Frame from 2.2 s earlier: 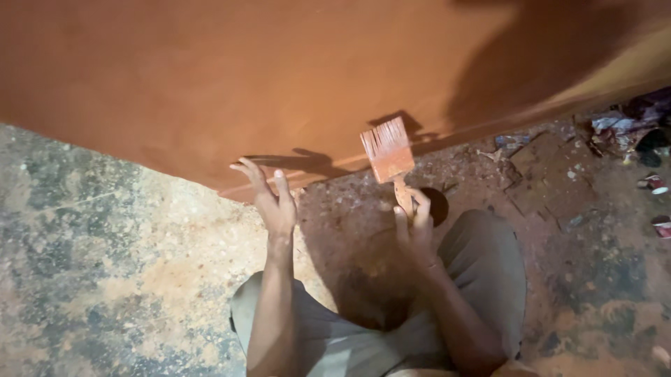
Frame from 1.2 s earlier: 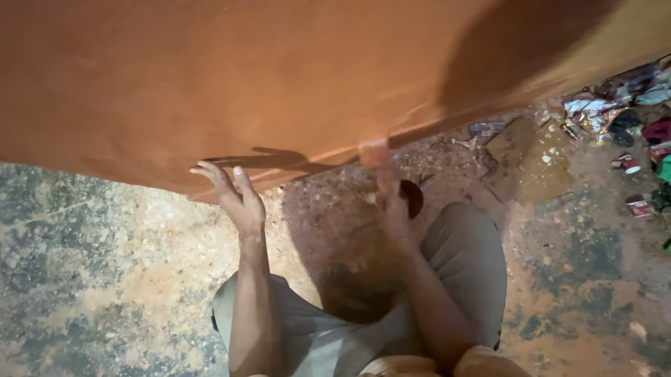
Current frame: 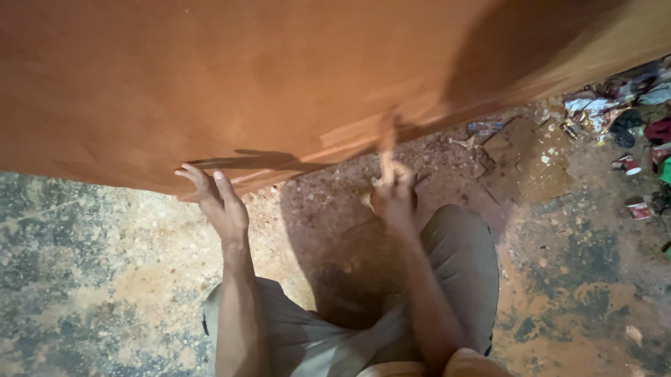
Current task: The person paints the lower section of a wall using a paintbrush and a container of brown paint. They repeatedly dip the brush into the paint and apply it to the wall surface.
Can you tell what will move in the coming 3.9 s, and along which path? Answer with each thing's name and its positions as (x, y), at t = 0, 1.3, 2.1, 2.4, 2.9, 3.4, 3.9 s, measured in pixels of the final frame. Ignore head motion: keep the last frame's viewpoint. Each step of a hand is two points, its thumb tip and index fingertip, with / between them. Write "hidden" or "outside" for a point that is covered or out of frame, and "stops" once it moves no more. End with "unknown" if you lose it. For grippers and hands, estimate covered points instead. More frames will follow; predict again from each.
wide paintbrush coated in brown paint: (387, 153) (360, 150) (259, 174) (290, 186) (325, 159) (326, 164) (332, 191)
left hand: (216, 173)/(185, 162) (203, 177)/(185, 158) (222, 206)/(202, 192) (238, 202)/(207, 181) (257, 193)/(223, 164) (267, 182)/(233, 154) (266, 182)/(230, 155)
right hand: (385, 179)/(393, 166) (349, 183)/(358, 169) (299, 205)/(290, 178) (304, 208)/(300, 207) (337, 199)/(327, 184) (341, 185)/(338, 177) (338, 197)/(334, 187)

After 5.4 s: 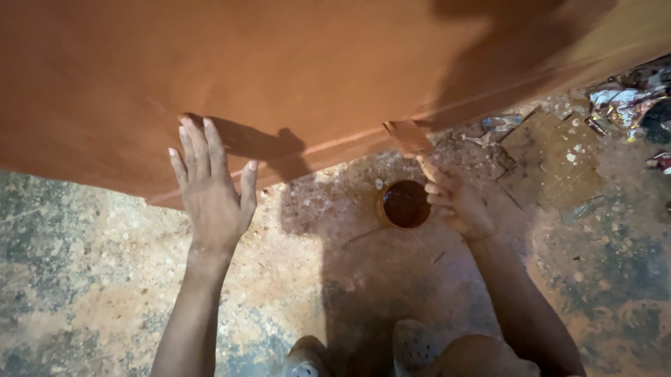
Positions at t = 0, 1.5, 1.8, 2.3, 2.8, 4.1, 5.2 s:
wide paintbrush coated in brown paint: (418, 153) (468, 163) (308, 194) (398, 167) (297, 216) (371, 187) (207, 231)
left hand: (254, 161)/(204, 120) (284, 196)/(245, 163) (264, 225)/(225, 194) (273, 217)/(242, 179) (252, 218)/(211, 194) (223, 216)/(186, 196) (149, 225)/(137, 211)
right hand: (440, 170)/(435, 162) (470, 188)/(470, 187) (332, 228)/(320, 212) (403, 193)/(399, 188) (313, 238)/(310, 227) (372, 206)/(369, 203) (236, 260)/(229, 247)

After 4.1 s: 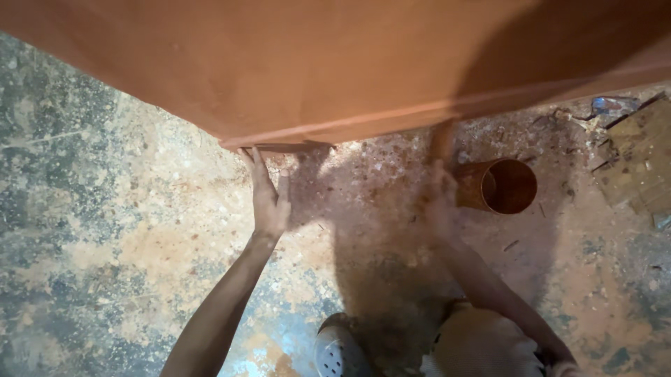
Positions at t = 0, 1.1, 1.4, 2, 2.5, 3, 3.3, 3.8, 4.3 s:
wide paintbrush coated in brown paint: (439, 159) (264, 182) (351, 162) (283, 180) (495, 147) (391, 155) (567, 137) (477, 147) (505, 142)
round container of brown paint: (500, 186) (500, 186) (500, 186) (500, 186) (500, 186) (500, 186) (500, 186) (510, 192) (453, 215)
left hand: (286, 170)/(250, 144) (214, 170)/(200, 152) (205, 169)/(202, 151) (205, 173)/(207, 152) (258, 176)/(247, 160) (340, 165)/(317, 131) (367, 167)/(345, 131) (482, 213)/(475, 196) (435, 207)/(453, 189)
right hand: (437, 181)/(432, 177) (291, 216)/(284, 201) (368, 183)/(358, 177) (305, 204)/(300, 195) (499, 171)/(492, 179) (438, 185)/(435, 168) (563, 161)/(561, 168) (504, 177)/(497, 165) (504, 182)/(502, 172)

